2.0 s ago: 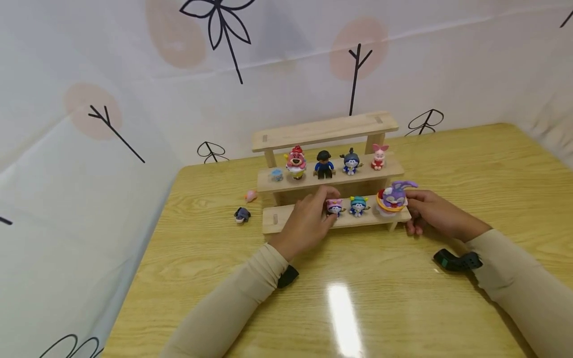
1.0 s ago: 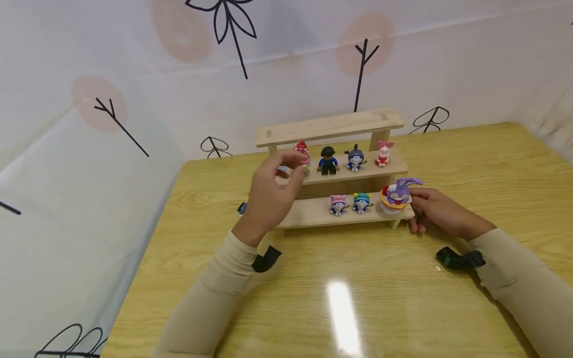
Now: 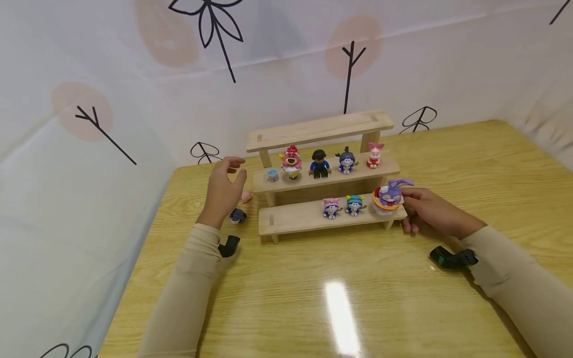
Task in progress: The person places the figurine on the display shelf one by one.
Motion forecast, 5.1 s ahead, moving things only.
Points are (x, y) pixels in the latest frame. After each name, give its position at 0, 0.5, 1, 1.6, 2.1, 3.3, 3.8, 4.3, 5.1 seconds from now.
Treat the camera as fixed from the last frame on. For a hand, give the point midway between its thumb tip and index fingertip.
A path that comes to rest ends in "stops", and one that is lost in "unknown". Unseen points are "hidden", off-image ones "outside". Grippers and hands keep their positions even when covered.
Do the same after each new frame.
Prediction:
small round pink figurine: (246, 196) (246, 195) (246, 195) hidden hidden (234, 171) (242, 163) (255, 162) (299, 189)
left hand: (254, 165) (258, 182) (259, 190) (261, 193) (261, 198) (250, 165) (252, 162) (265, 160) (309, 189)

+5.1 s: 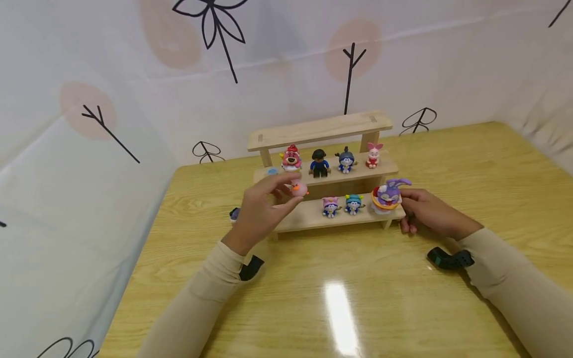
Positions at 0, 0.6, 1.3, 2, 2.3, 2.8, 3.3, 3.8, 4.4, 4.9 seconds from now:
small round pink figurine: (298, 188) (307, 207) stops
left hand: (308, 188) (320, 207) (320, 210) (315, 210) (308, 215) (273, 201) (244, 195) (248, 208) stops

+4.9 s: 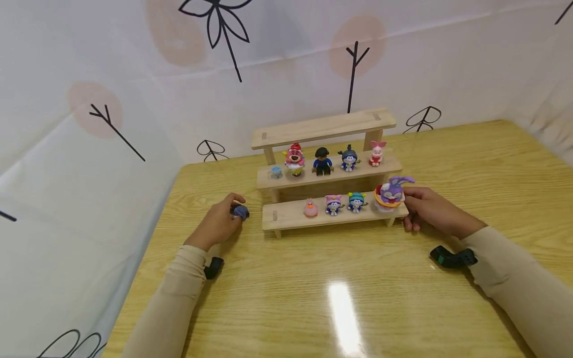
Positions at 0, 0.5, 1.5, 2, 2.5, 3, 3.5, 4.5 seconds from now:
dark blue hooded cat figurine: (240, 212) (235, 200) (245, 195) (255, 198) (267, 207) (275, 212) (279, 213) (282, 216)
left hand: (250, 209) (247, 197) (259, 192) (267, 196) (279, 206) (287, 212) (291, 214) (296, 215)

